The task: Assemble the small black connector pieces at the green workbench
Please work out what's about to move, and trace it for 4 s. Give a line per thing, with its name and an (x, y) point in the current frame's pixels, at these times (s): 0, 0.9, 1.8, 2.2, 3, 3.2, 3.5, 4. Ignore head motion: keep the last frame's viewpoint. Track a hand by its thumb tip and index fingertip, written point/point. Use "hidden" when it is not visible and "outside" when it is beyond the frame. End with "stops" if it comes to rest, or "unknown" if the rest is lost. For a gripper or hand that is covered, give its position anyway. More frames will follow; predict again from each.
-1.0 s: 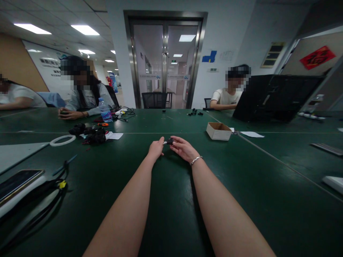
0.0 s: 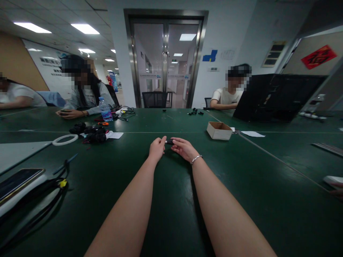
left hand: (165, 137)/(165, 145) (167, 140)/(167, 139) (164, 139)/(166, 138) (165, 141)/(167, 137) stops

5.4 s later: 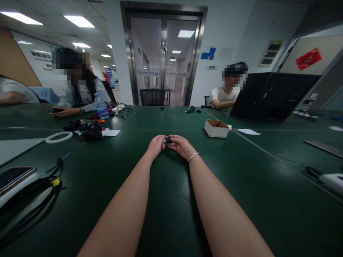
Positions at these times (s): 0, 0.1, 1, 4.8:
right hand: (170, 139)/(170, 136) (170, 139)/(170, 136) (171, 139)/(170, 136) (165, 149)/(165, 139)

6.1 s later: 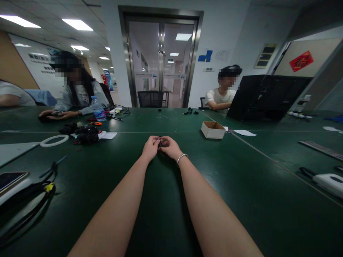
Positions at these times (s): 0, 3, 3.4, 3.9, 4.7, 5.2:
left hand: (158, 140)/(159, 139) (177, 138)/(177, 133) (161, 140)/(165, 139) (159, 142)/(160, 140) (160, 142)/(160, 141) (159, 139)/(159, 142)
right hand: (159, 149)/(160, 139) (160, 141)/(162, 141) (160, 144)/(161, 143) (162, 145)/(164, 141) (165, 141)/(165, 139) (164, 142)/(164, 138)

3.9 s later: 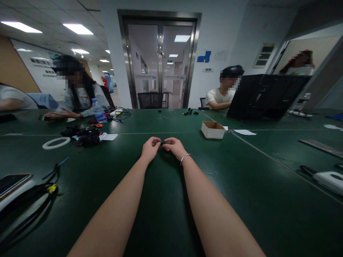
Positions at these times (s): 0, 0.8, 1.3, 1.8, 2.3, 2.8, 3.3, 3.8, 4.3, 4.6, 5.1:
left hand: (160, 143)/(160, 141) (161, 142)/(161, 141) (159, 140)/(159, 143) (156, 139)/(158, 146) (156, 139)/(158, 146) (160, 139)/(160, 143) (162, 142)/(161, 144) (161, 139)/(160, 148) (159, 137)/(158, 149) (159, 138)/(159, 148) (161, 140)/(159, 137)
right hand: (162, 146)/(164, 141) (165, 142)/(165, 139) (165, 143)/(164, 139) (164, 146)/(164, 140) (163, 146)/(164, 140) (166, 140)/(166, 140) (166, 140)/(167, 140) (165, 141)/(166, 140) (165, 144)/(165, 138) (165, 142)/(166, 139) (165, 138)/(168, 140)

